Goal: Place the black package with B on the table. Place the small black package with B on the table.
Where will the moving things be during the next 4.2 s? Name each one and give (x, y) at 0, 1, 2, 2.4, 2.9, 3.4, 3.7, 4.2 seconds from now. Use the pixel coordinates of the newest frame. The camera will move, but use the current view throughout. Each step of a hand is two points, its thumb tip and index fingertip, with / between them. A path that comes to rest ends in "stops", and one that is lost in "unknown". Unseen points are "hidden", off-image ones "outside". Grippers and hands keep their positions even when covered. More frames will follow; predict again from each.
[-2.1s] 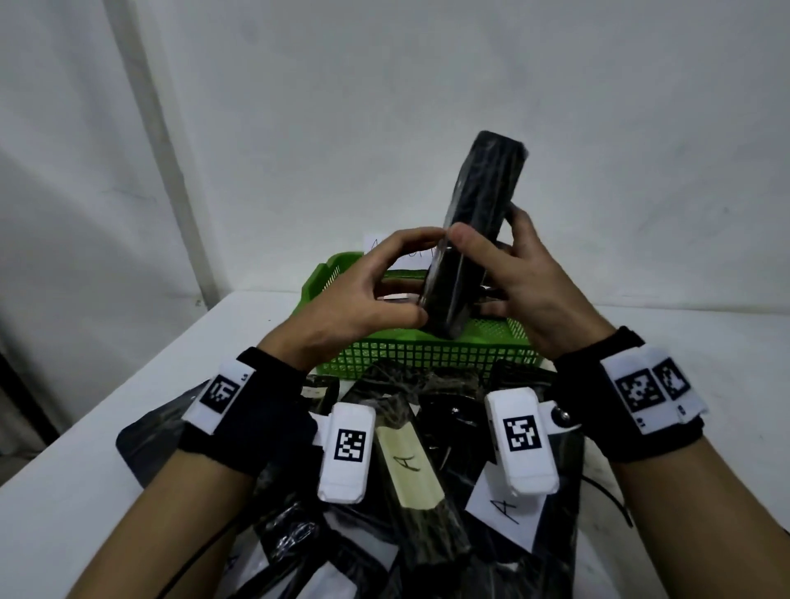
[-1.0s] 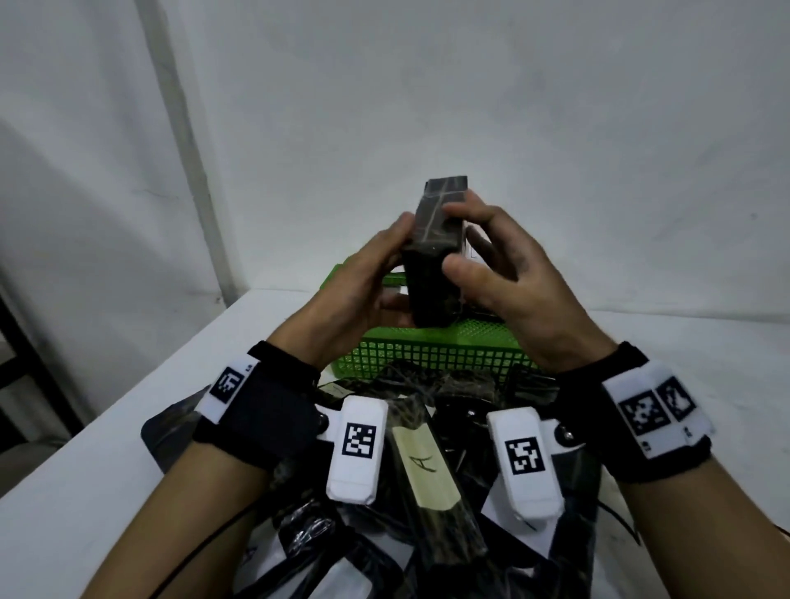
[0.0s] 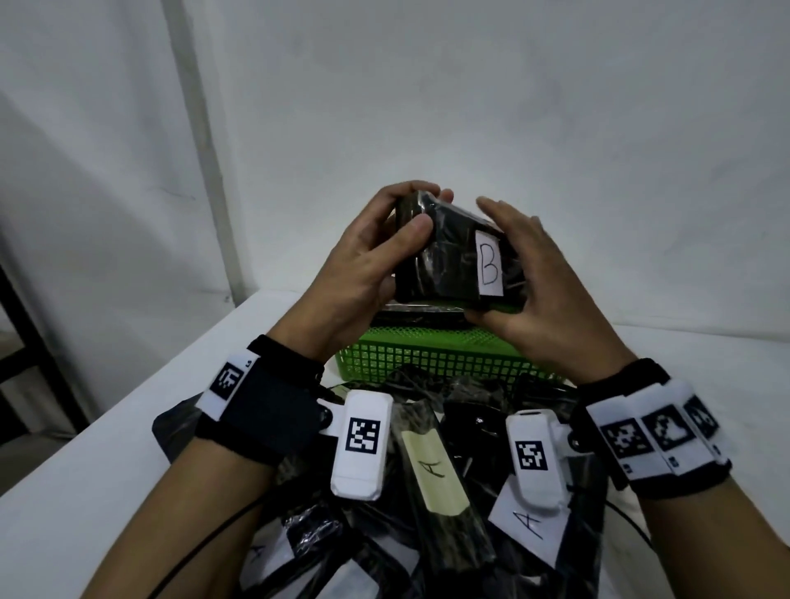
black box-shaped package with B label: (459, 253) (475, 234) (659, 313) (634, 323) stops
long black package with yellow A label: (441, 487) (441, 487) (441, 487) (441, 487) (441, 487) (441, 487) (441, 487) (287, 522)
left hand: (420, 222)/(432, 196) (390, 238)/(408, 245) (639, 322)/(623, 314) (628, 321)/(609, 319) (632, 239)/(617, 260) (481, 317)/(479, 336) (351, 326)/(355, 342) (255, 441)/(256, 374)
right hand: (461, 313)/(482, 202) (502, 242)/(555, 176) (662, 343)/(676, 309) (646, 352)/(656, 311) (635, 278)/(644, 287) (491, 403)/(493, 372) (364, 428)/(367, 381) (287, 452)/(297, 408)

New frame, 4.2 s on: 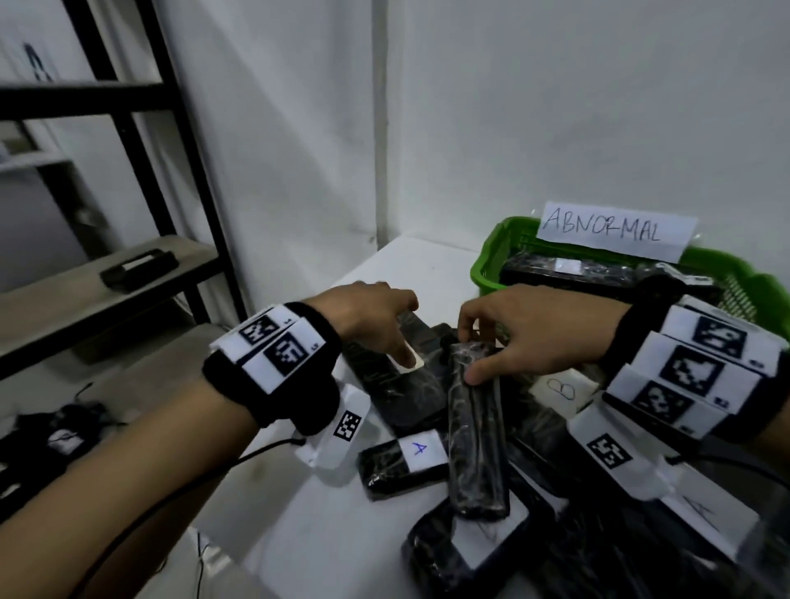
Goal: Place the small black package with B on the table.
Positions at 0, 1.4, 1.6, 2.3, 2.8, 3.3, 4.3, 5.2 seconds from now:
small black package with B label: (479, 536) (578, 258) (693, 179) (695, 221) (718, 206) (722, 200) (702, 218) (698, 230)
long black package with yellow A label: (475, 429) (472, 378) hidden hidden hidden hidden hidden hidden
left hand: (417, 361)/(417, 306) (546, 285)/(564, 201) (635, 211)/(633, 125) (670, 226)/(651, 196) (687, 189)/(668, 189) (696, 190)/(668, 158) (670, 202)/(666, 195) (666, 223)/(646, 194)
right hand: (453, 377)/(460, 343) (620, 197)/(552, 238) (728, 162)/(702, 155) (685, 225)/(706, 201) (730, 185)/(711, 201) (718, 222)/(742, 167) (738, 184)/(696, 206) (704, 228)/(753, 193)

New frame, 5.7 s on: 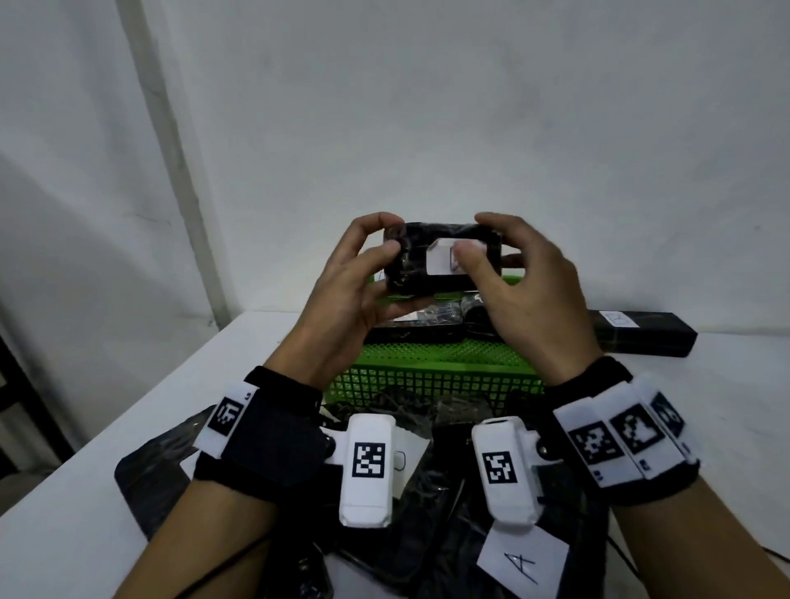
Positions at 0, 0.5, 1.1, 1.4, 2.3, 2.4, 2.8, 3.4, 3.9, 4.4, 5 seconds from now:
small black package with B label: (443, 258) (453, 277) (472, 273) (457, 263) (460, 273) (456, 271) (437, 268) (442, 243) (487, 254) outside (720, 332)
left hand: (400, 246)/(408, 229) (423, 238)/(449, 260) (455, 302)/(454, 262) (441, 312)/(439, 248) (448, 308)/(444, 243) (440, 310)/(441, 237) (405, 306)/(429, 239) (407, 261)/(434, 231) (446, 273)/(454, 250) (739, 250)/(717, 254) (678, 329)/(660, 325)
right hand: (459, 242)/(477, 210) (426, 312)/(468, 213) (462, 263)/(470, 244) (476, 226)/(459, 230) (452, 270)/(459, 235) (452, 272)/(462, 227) (469, 247)/(465, 239) (474, 262)/(474, 223) (499, 262)/(498, 226) (784, 263)/outside (721, 346)/(738, 351)

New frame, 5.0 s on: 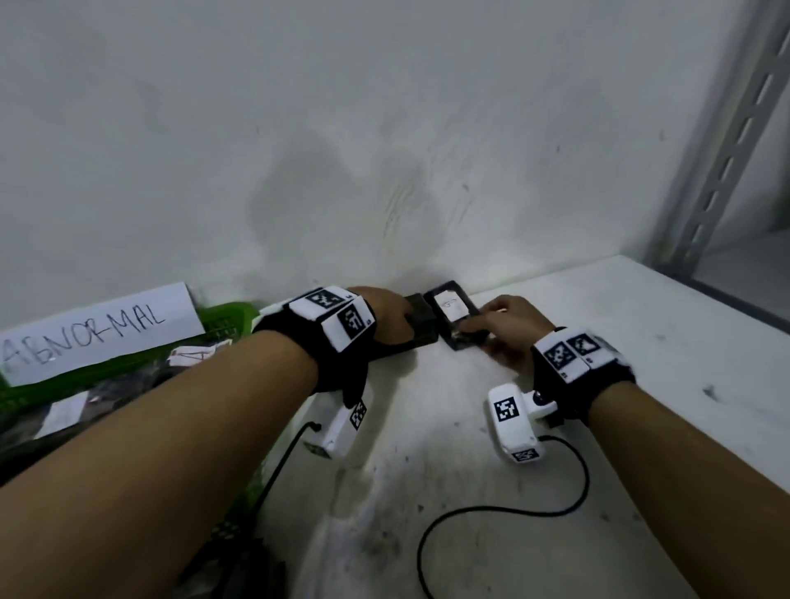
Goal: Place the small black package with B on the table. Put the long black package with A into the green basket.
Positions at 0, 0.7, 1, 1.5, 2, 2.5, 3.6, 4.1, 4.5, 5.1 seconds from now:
left hand: (411, 326)/(404, 317) (365, 249)/(369, 258) (74, 389)/(96, 417) outside outside unknown
right hand: (458, 326)/(475, 326) (392, 256)/(406, 249) (71, 431)/(135, 425) outside unknown

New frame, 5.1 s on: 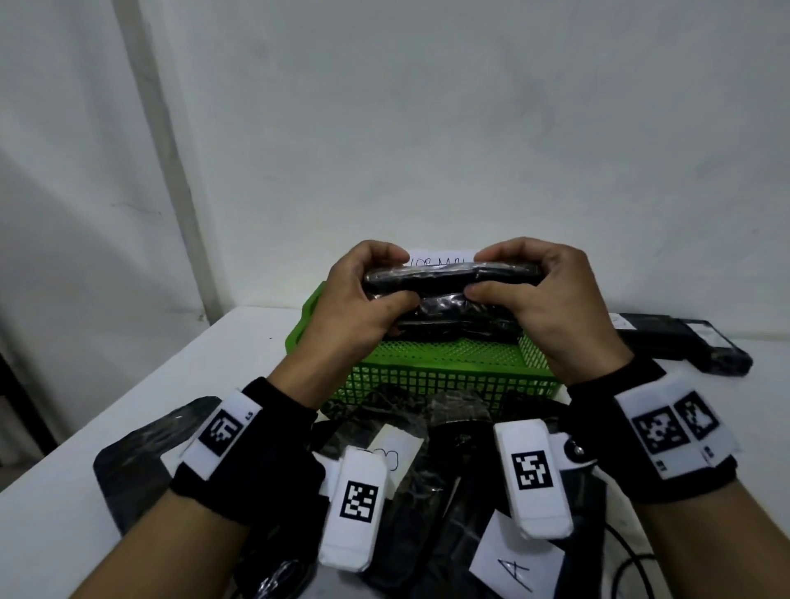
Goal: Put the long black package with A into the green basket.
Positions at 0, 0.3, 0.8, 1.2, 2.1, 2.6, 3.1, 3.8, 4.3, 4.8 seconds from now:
long black package with yellow A label: (452, 278) (441, 276) (442, 271) (454, 303) (457, 282) (434, 287) (428, 277) (467, 274) (430, 275) (434, 283)
left hand: (413, 294)/(409, 259) (407, 257)/(404, 262) (405, 247)/(394, 245) (434, 318)/(422, 283) (399, 287)/(420, 262) (423, 254)/(425, 269) (432, 292)/(420, 267) (439, 329)/(432, 293) (391, 262)/(402, 288) (436, 314)/(426, 286)
right hand: (462, 292)/(475, 263) (454, 278)/(474, 245) (454, 267)/(468, 259) (455, 308)/(471, 269) (471, 267)/(484, 251) (425, 312)/(424, 249) (442, 303)/(443, 245) (455, 272)/(451, 260) (441, 260)/(418, 257) (458, 263)/(463, 218)

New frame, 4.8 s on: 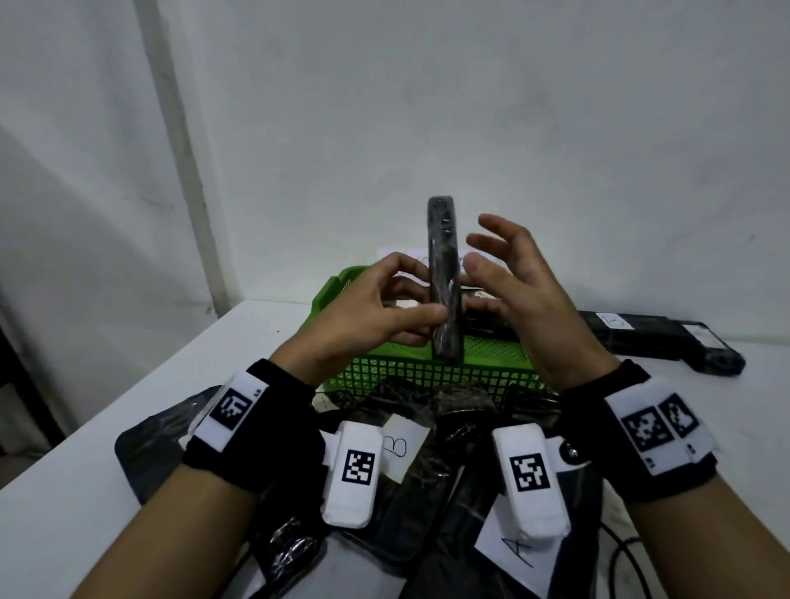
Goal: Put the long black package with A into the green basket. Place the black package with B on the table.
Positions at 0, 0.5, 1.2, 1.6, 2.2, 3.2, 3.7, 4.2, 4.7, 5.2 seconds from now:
long black package with yellow A label: (444, 279) (452, 269) (419, 257) (439, 278) (446, 278) (396, 285) (364, 332) (386, 337) stops
wide flat black package with B label: (158, 447) (158, 447) (158, 447) (158, 447) (158, 447) (158, 447) (158, 447) (158, 447) (228, 463) (236, 269)
left hand: (445, 309)/(435, 282) (445, 310)/(442, 272) (389, 225)/(401, 217) (419, 246)/(400, 203) (394, 216)/(399, 216) (339, 255)/(350, 261) (333, 265)/(345, 265) (249, 288)/(265, 293) (177, 421)/(154, 413) (141, 247)/(108, 255)
right hand: (468, 260)/(471, 218) (446, 271)/(451, 245) (447, 289)/(431, 274) (436, 319)/(485, 314) (442, 321)/(463, 271) (411, 300)/(411, 285) (387, 346)/(379, 338) (273, 317)/(284, 314) (183, 425)/(216, 397) (266, 264)/(285, 254)

